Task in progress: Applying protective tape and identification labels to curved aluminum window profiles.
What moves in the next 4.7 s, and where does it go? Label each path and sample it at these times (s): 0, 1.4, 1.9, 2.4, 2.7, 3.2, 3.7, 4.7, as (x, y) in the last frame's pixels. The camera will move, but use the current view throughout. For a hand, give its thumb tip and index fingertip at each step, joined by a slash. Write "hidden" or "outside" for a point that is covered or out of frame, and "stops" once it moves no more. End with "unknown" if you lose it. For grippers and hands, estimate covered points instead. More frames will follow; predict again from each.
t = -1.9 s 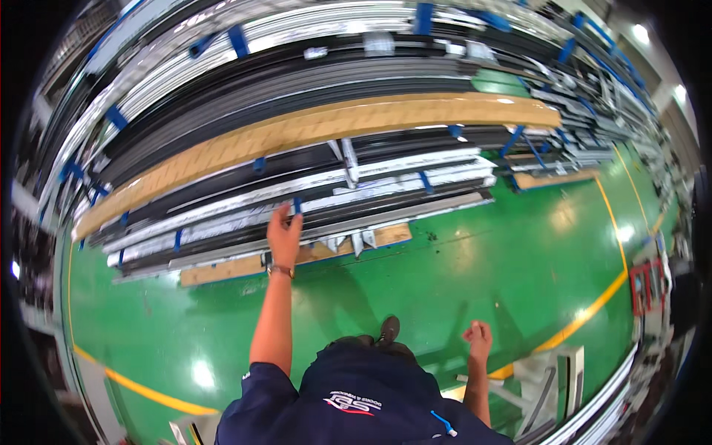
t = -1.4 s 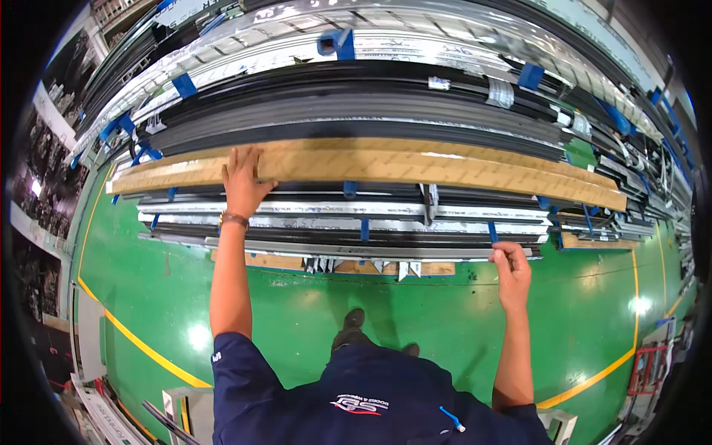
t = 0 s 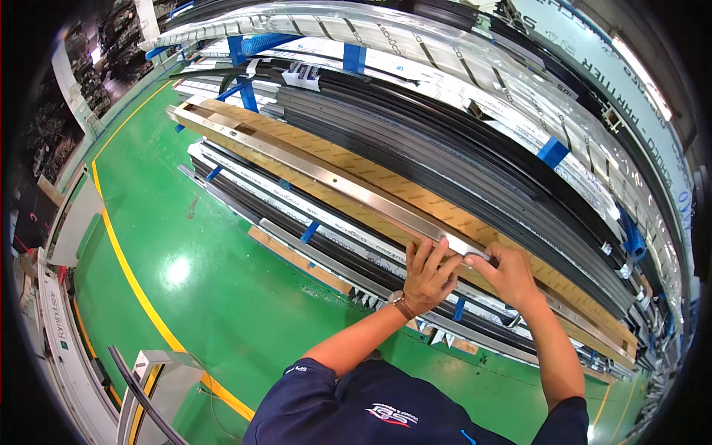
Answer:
long silver multipoint lock strip: (456, 241) hidden hidden hidden hidden outside outside outside
left hand: (450, 271)/(457, 255) (513, 323)/(525, 300) outside/(552, 442) unknown

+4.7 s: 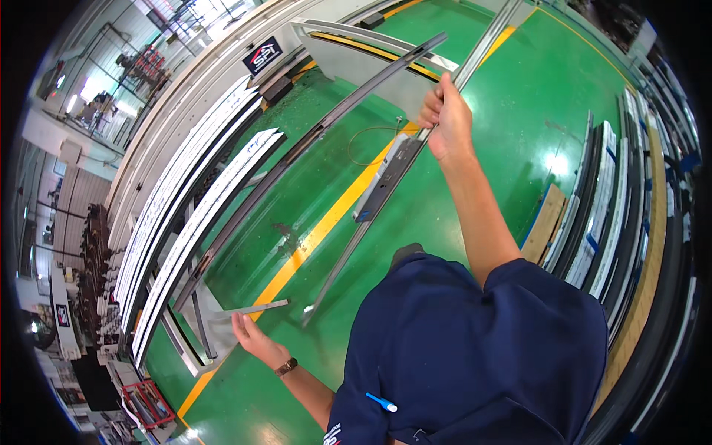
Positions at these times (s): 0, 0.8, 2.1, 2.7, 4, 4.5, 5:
long silver multipoint lock strip: (392, 178) (339, 185) (283, 174) (303, 168) (307, 168) (317, 146) (311, 147)
dark aluminum profile with white film and lock holes: (293, 156) (293, 156) (293, 156) (293, 156) (313, 182) (321, 168) (316, 172)
left hand: (243, 319)/(235, 314) (228, 256)/(209, 253) (232, 243)/(220, 247) (246, 244)/(236, 249) (282, 203)/(270, 186) (267, 199)/(268, 196) (273, 200)/(265, 177)
right hand: (447, 77)/(442, 98) (328, 194)/(331, 182) (271, 185)/(270, 184) (323, 145)/(329, 148) (332, 145)/(342, 150) (335, 121)/(339, 130) (330, 118)/(338, 125)

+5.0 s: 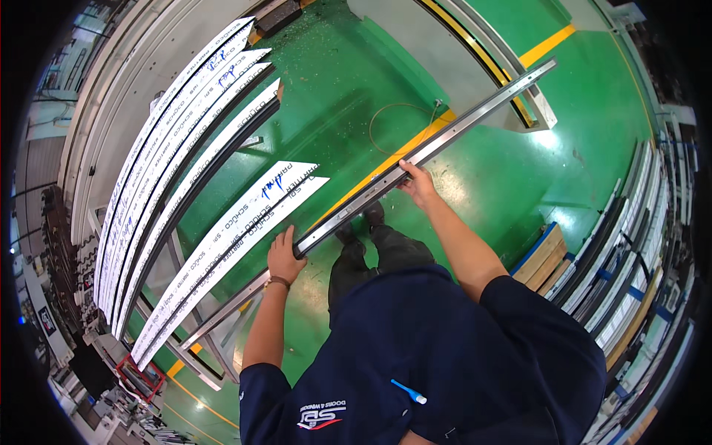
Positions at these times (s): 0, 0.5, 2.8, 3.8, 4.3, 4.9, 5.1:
dark aluminum profile with white film and lock holes: (354, 205) (352, 198) (367, 190) (350, 203) (356, 197) stops
left hand: (306, 260)/(291, 226) (310, 242)/(312, 211) (328, 236)/(317, 212) (330, 234)/(318, 211) (328, 234)/(317, 212) stops
right hand: (401, 161)/(403, 161) (409, 159)/(433, 145) (427, 157)/(417, 129) (359, 193)/(361, 188) (362, 183)/(356, 175) (354, 179)/(357, 175) (365, 193)/(358, 179)

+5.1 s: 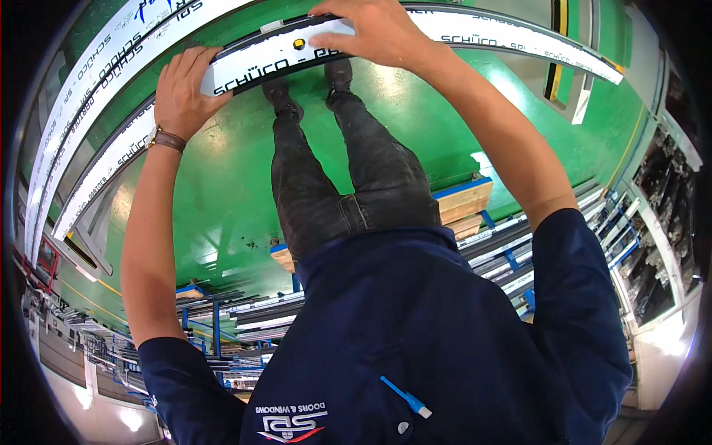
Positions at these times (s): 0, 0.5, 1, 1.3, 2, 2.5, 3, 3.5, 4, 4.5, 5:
right hand: (321, 43)/(320, 15) (330, 59)/(319, 16) stops

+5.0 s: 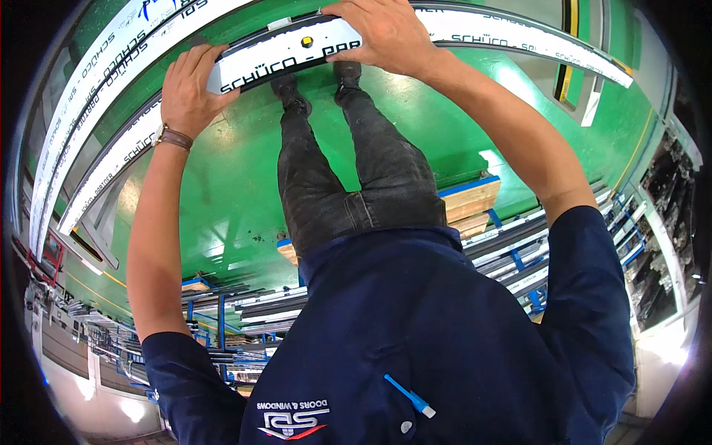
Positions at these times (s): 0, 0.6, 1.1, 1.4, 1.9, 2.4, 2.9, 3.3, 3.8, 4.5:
left hand: (229, 84)/(224, 46) (228, 84)/(224, 46) (228, 84)/(224, 46) (228, 84)/(224, 46) (228, 84)/(225, 45) (228, 86)/(225, 46) (270, 75)/(260, 34) (274, 70)/(258, 34) (272, 71)/(258, 34) (263, 81)/(250, 31)
right hand: (338, 56)/(329, 11) (340, 45)/outside (425, 53)/(422, 65) (381, 50)/(384, 43) (309, 28)/(311, 23) (327, 52)/(319, 17) (325, 61)/(315, 18) (322, 58)/(314, 15) (322, 60)/(314, 17) (362, 78)/(375, 65)

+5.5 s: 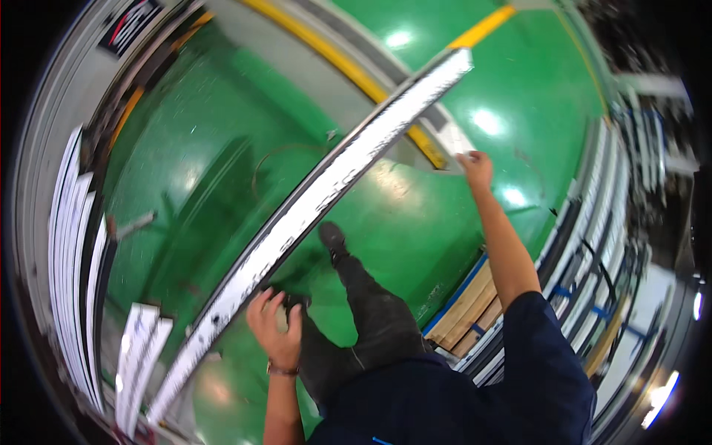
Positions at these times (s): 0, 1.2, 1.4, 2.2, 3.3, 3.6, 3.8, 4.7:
dark aluminum profile with white film and lock holes: (261, 261) (218, 316) (218, 318) (217, 315) (219, 312) (218, 314) stops
thin metal cutter blade: (465, 156) (295, 251) (256, 267) (230, 275) (236, 294) (235, 296) (230, 294) (223, 282)
left hand: (292, 310)/(278, 298) (236, 315)/(229, 310) (234, 315)/(229, 313) (234, 315)/(228, 314) (233, 310)/(229, 311) (232, 310)/(227, 312) (229, 309)/(223, 311) (211, 326)/(211, 331)
right hand: (459, 155)/(471, 155) (298, 274)/(302, 262) (263, 286)/(266, 277) (240, 288)/(245, 282) (244, 308)/(251, 302) (244, 310)/(250, 305) (240, 308)/(246, 303) (231, 297)/(238, 293)

